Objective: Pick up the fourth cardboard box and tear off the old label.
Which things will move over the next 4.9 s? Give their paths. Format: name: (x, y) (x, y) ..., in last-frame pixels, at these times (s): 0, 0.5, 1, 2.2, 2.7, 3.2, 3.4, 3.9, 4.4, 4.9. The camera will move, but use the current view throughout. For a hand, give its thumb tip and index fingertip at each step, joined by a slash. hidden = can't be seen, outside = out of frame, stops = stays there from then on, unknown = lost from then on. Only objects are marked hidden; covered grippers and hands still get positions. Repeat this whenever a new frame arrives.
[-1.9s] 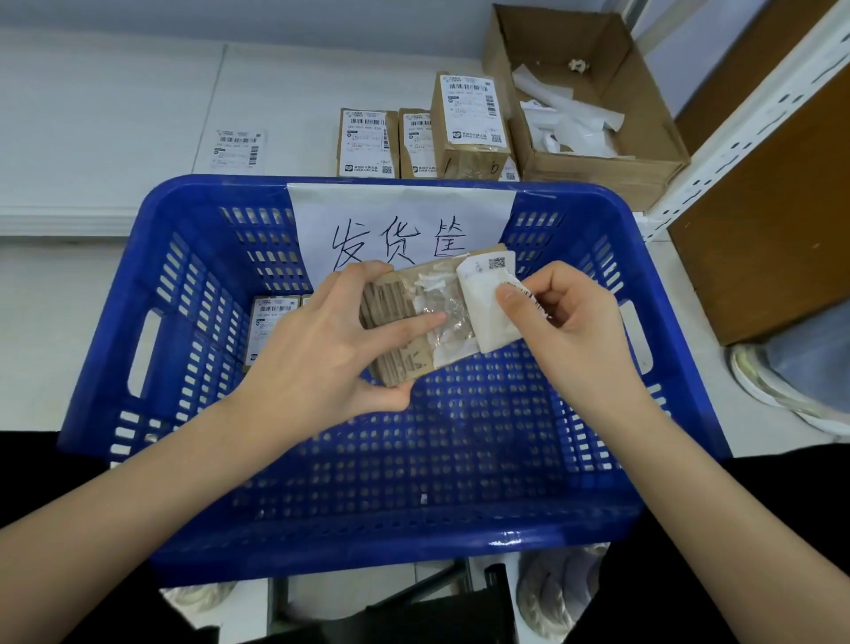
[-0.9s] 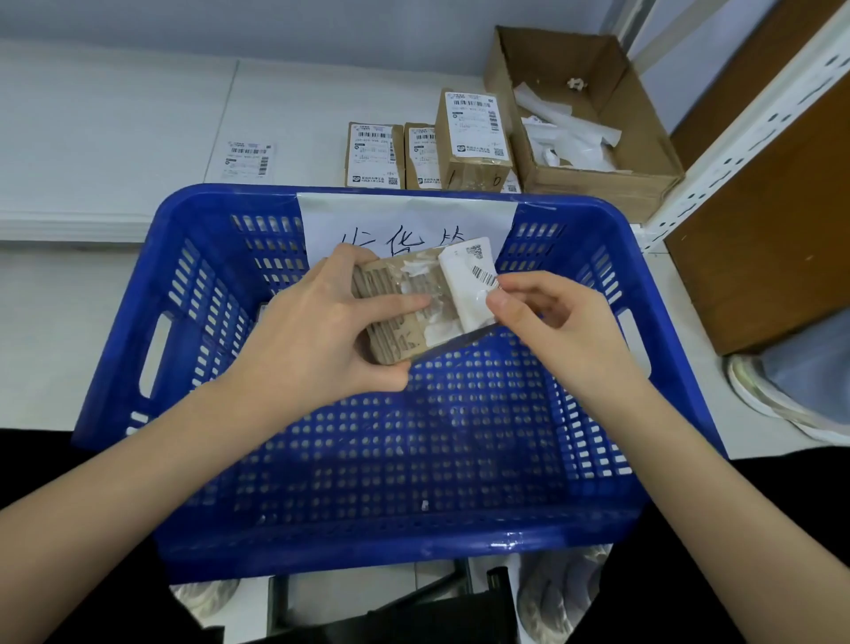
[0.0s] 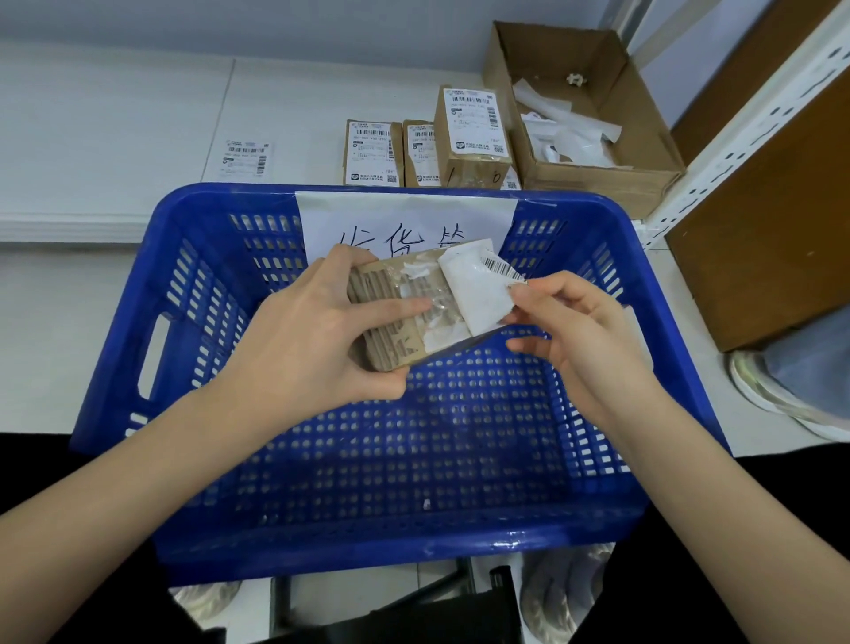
small taped cardboard box: (420, 305) (425, 310) (431, 314) (422, 319) (428, 317) (434, 322) (434, 332) (438, 333) (436, 329) (431, 325)
white shipping label: (479, 284) (478, 291) (484, 297) (466, 306) (476, 303) (483, 306) (481, 318) (485, 321) (480, 311) (475, 312)
left hand: (405, 371)/(420, 312) (409, 375)/(421, 317) (410, 376)/(426, 321) (407, 380)/(420, 327) (410, 380)/(425, 325) (415, 386)/(431, 330) (414, 394)/(432, 342) (418, 398)/(434, 343) (416, 390)/(433, 336) (411, 387)/(422, 331)
right hand: (512, 289)/(509, 293) (507, 292)/(499, 286) (515, 289)/(500, 299) (489, 322)/(474, 323) (493, 298)/(480, 314) (495, 301)/(514, 322) (487, 301)/(502, 330) (495, 314)/(496, 330) (488, 306)/(499, 326) (487, 294)/(499, 344)

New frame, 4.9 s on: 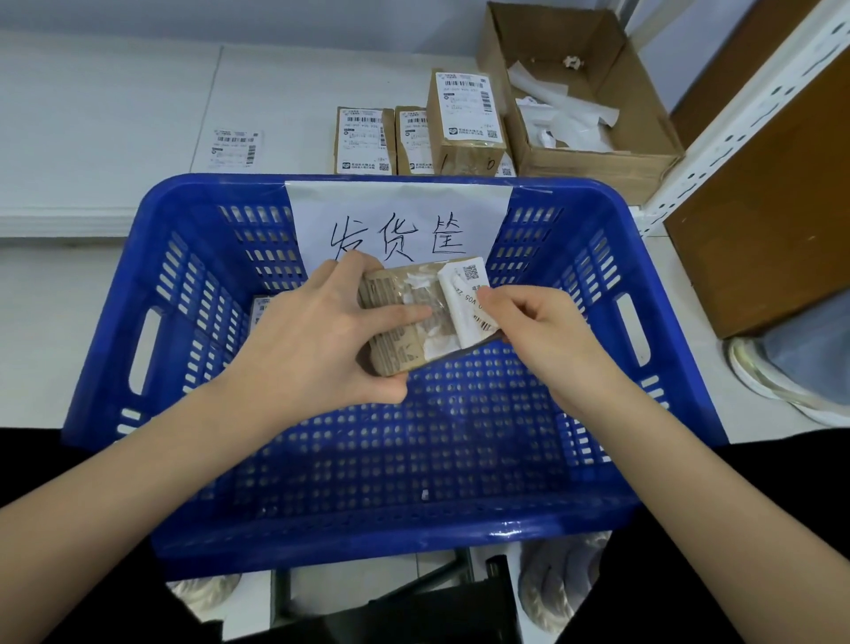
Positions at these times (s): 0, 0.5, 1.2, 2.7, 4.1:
small taped cardboard box: (422, 316) (423, 320) (419, 330) (406, 315) (402, 311)
white shipping label: (467, 301) (462, 305) (465, 313) (450, 311) (446, 308)
left hand: (402, 378)/(414, 322) (404, 382)/(413, 329) (403, 395)/(437, 322) (420, 351)/(420, 255) (416, 346)/(414, 283)
right hand: (479, 283)/(492, 335) (456, 304)/(453, 344) (475, 312)/(482, 338) (458, 307)/(463, 323) (450, 318)/(443, 318)

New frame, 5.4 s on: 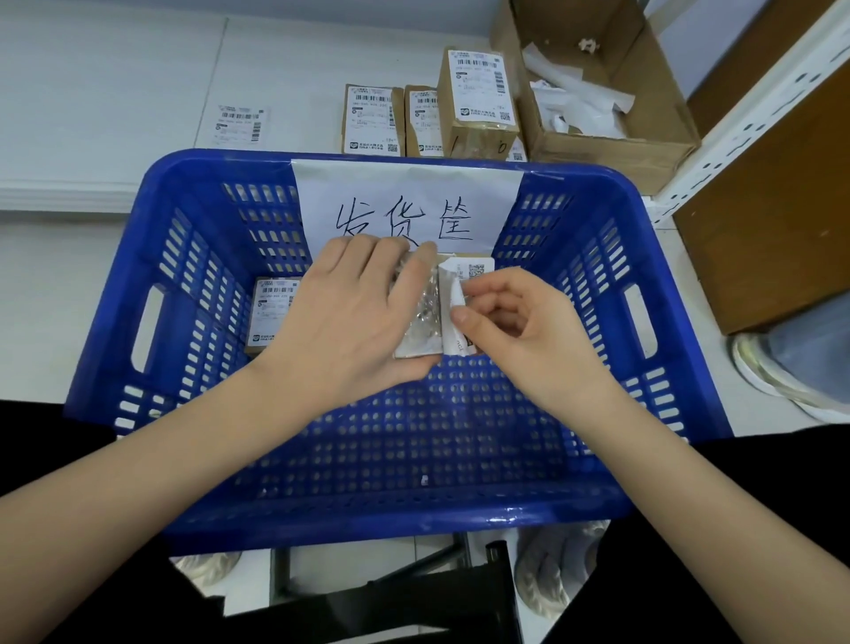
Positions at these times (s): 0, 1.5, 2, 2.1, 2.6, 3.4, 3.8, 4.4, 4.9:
small taped cardboard box: (418, 307) (415, 308) (410, 304) (410, 302) (401, 299) (402, 304) (418, 324) (411, 326) (410, 328)
white shipping label: (460, 303) (460, 309) (458, 305) (458, 303) (454, 304) (460, 305) (461, 322) (450, 325) (449, 325)
left hand: (432, 335)/(412, 238) (437, 350)/(410, 239) (439, 345)/(401, 238) (437, 339)/(401, 236) (419, 344)/(398, 228) (433, 354)/(400, 242) (440, 367)/(402, 266) (428, 369)/(391, 273) (424, 373)/(391, 272)
right hand: (451, 309)/(456, 298) (459, 314)/(457, 321) (466, 301)/(461, 312) (467, 301)/(460, 314) (458, 309)/(462, 325) (474, 296)/(461, 310) (475, 316)/(480, 332) (451, 315)/(449, 332) (443, 320)/(453, 333)

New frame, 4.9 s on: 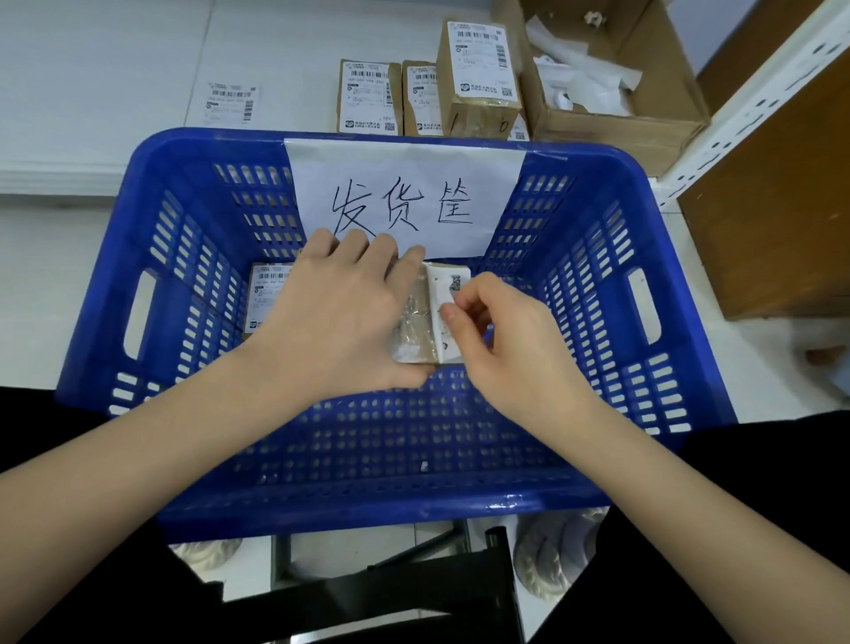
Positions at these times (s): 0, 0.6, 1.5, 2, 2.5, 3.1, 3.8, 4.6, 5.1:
small taped cardboard box: (408, 313) (411, 316) (403, 303) (406, 311) (404, 292) (402, 294) (399, 294) (400, 284) (406, 291)
white shipping label: (448, 309) (453, 318) (442, 297) (448, 310) (495, 271) (481, 262) (459, 288) (466, 278) (478, 276)
left hand: (422, 359)/(388, 255) (426, 364)/(392, 262) (440, 341)/(378, 254) (423, 348)/(383, 254) (431, 341)/(389, 233) (424, 343)/(383, 239) (428, 334)/(428, 223) (427, 325)/(429, 224) (437, 336)/(457, 212)
right hand: (441, 305)/(452, 318) (445, 289)/(456, 324) (438, 298)/(443, 317) (437, 296)/(452, 321) (504, 245)/(503, 275) (510, 241)/(505, 273) (480, 261)/(485, 281) (493, 255)/(470, 270) (500, 251)/(491, 241)

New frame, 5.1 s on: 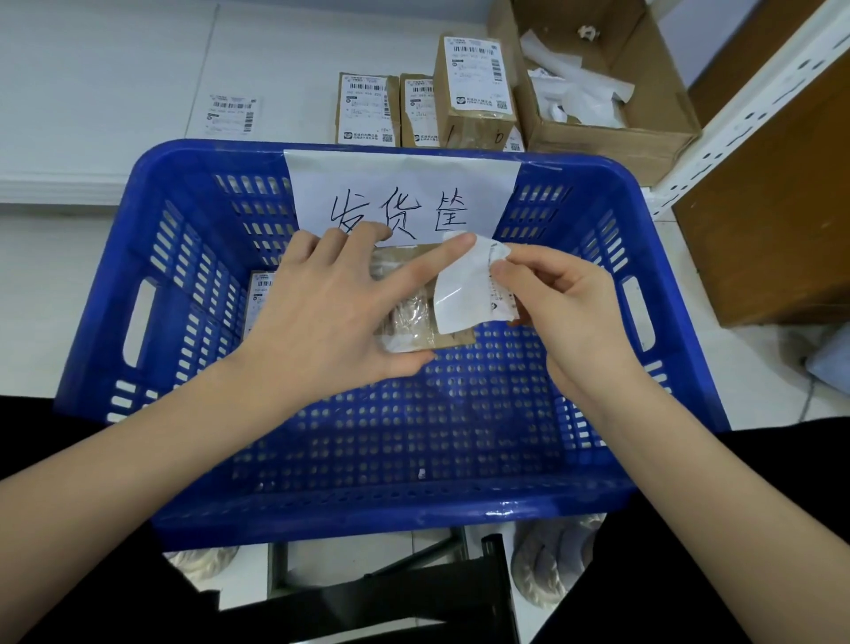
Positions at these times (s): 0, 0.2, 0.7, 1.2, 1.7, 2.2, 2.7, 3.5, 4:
small taped cardboard box: (402, 300) (402, 306) (398, 309) (399, 311) (386, 286) (399, 313) (394, 306) (397, 321) (394, 318)
white shipping label: (473, 285) (471, 286) (468, 290) (471, 297) (458, 266) (462, 299) (463, 292) (477, 303) (469, 304)
left hand: (432, 344)/(452, 223) (439, 349)/(457, 238) (410, 364)/(426, 276) (415, 366)/(431, 280) (412, 337)/(415, 252) (413, 364)/(433, 276) (411, 360)/(429, 271) (429, 372)/(443, 297) (420, 367)/(435, 292)
right hand: (494, 261)/(485, 251) (494, 270)/(483, 261) (495, 266)/(488, 278) (499, 262)/(494, 265) (492, 265)/(472, 273) (485, 290)/(489, 304) (478, 272)/(462, 278) (480, 285)/(467, 257) (483, 275)/(465, 268)

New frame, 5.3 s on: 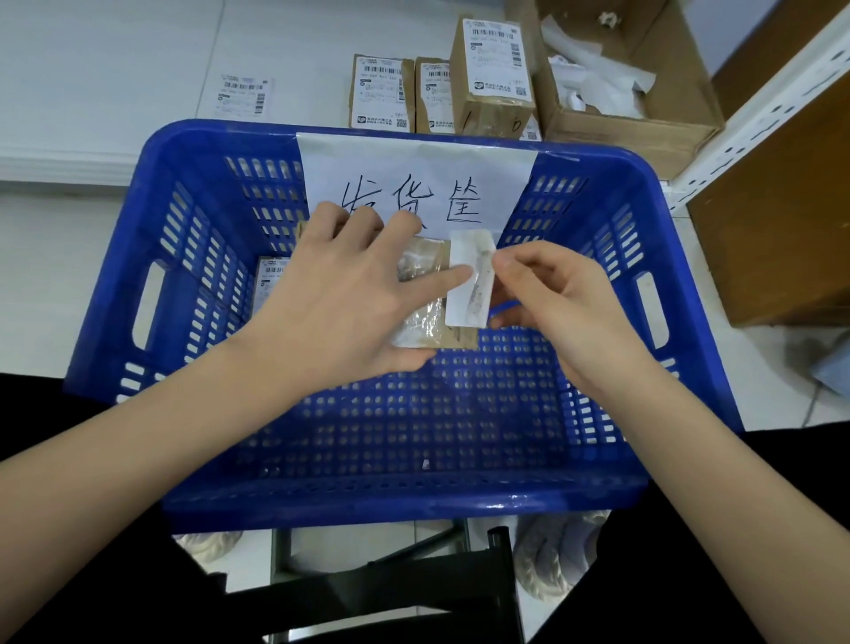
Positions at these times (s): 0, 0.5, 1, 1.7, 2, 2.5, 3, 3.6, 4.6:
small taped cardboard box: (404, 291) (405, 300) (413, 306) (413, 288) (410, 290) (418, 314) (424, 324) (415, 302) (414, 289)
white shipping label: (470, 277) (470, 294) (488, 286) (511, 276) (493, 290) (482, 289) (492, 300) (482, 278) (485, 288)
left hand: (417, 348)/(440, 261) (431, 356)/(453, 265) (453, 354)/(470, 268) (433, 347)/(472, 254) (428, 344)/(450, 260) (433, 370)/(478, 298) (437, 383)/(479, 315) (443, 353)/(462, 286) (433, 334)/(406, 240)
right hand: (499, 257)/(480, 265) (478, 259)/(459, 250) (494, 262)/(495, 241) (507, 254)/(511, 231) (495, 267)/(502, 238) (491, 259)/(499, 244) (498, 260)/(506, 241) (491, 278)/(486, 235) (485, 275)/(484, 277)

